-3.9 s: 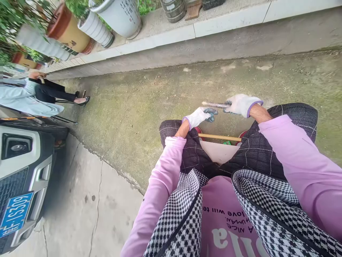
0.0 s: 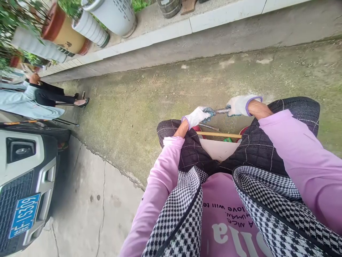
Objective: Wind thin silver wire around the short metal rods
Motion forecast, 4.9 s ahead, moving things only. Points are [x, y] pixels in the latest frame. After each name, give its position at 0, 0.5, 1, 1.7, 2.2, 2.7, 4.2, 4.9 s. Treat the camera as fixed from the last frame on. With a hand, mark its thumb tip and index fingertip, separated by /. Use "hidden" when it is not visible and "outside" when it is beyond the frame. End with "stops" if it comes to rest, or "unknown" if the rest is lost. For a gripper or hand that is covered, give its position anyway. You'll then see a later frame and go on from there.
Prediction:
short rod wound with silver wire: hidden [208, 99] [206, 100] [209, 95] [214, 82] hidden [204, 93] [209, 82]
left hand: [212, 116]/[214, 116] [210, 108]/[211, 108] [214, 103]/[208, 105] [211, 88]/[213, 98] [210, 107]/[212, 110] [208, 106]/[209, 108] [212, 105]/[212, 106] unknown

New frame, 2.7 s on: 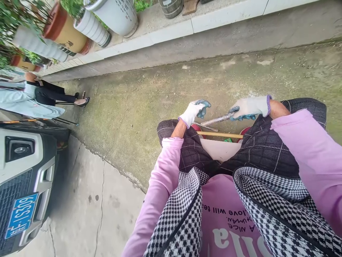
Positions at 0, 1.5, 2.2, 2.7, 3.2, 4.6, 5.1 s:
short rod wound with silver wire: hidden [205, 93] [210, 82] [213, 81] [210, 81] [220, 80] [223, 113]

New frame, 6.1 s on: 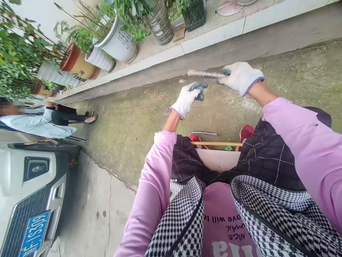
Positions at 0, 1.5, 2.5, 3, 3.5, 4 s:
short rod wound with silver wire: [207, 74] [212, 102] [213, 94] [201, 99] [206, 84] [203, 103]
left hand: [205, 89]/[205, 90] [201, 99]/[201, 99] [204, 101]/[204, 100] [200, 97]/[200, 96] [202, 98]/[203, 96] [199, 97]/[198, 96]
right hand: [215, 84]/[220, 83] [219, 104]/[224, 101] [218, 98]/[223, 94] [208, 101]/[215, 98] [213, 91]/[220, 86] [211, 104]/[217, 101]

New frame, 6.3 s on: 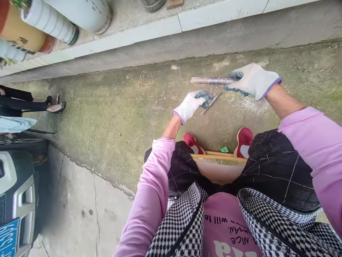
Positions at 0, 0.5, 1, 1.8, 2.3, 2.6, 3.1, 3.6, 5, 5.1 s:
short rod wound with silver wire: [213, 81] [212, 110] [207, 73] [206, 76] [218, 98] [209, 72] [218, 103] [207, 82] [219, 93] [219, 92]
left hand: [211, 100]/[210, 100] [203, 101]/[203, 101] [211, 96]/[210, 96] [210, 101]/[209, 101] [205, 103]/[208, 103] [207, 98]/[209, 98] [205, 103]/[205, 103] [210, 100]/[208, 101] stops
right hand: [221, 92]/[229, 88] [221, 112]/[228, 107] [218, 92]/[224, 86] [216, 90]/[224, 86] [226, 102]/[230, 100] [221, 87]/[225, 83] [227, 104]/[229, 103] [217, 98]/[224, 93] [227, 99]/[230, 96] [228, 96]/[231, 94]

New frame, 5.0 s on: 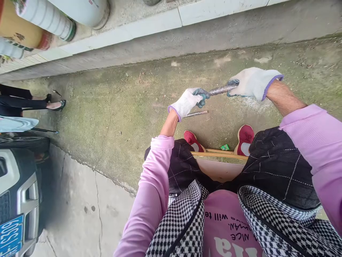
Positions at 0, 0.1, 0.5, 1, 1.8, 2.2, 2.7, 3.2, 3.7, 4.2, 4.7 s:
short rod wound with silver wire: [220, 90] [220, 89] [208, 70] [221, 90] [221, 95] [209, 75] [220, 100] [213, 83] [215, 105] [214, 77] [212, 106]
left hand: [207, 99]/[207, 98] [209, 98]/[209, 97] [209, 95]/[210, 94] [210, 102]/[211, 101] [211, 104]/[211, 102] [211, 95]/[210, 96] [207, 103]/[208, 104] [214, 98]/[211, 97] [208, 104]/[205, 106] [212, 96]/[210, 96] [206, 93]/[206, 95]
right hand: [228, 96]/[232, 93] [229, 93]/[233, 91] [219, 88]/[225, 83] [230, 95]/[232, 93] [230, 98]/[233, 97] [221, 88]/[226, 84] [229, 104]/[233, 100] [226, 91]/[229, 88] [224, 109]/[231, 105] [223, 88]/[229, 85] [220, 108]/[225, 106]

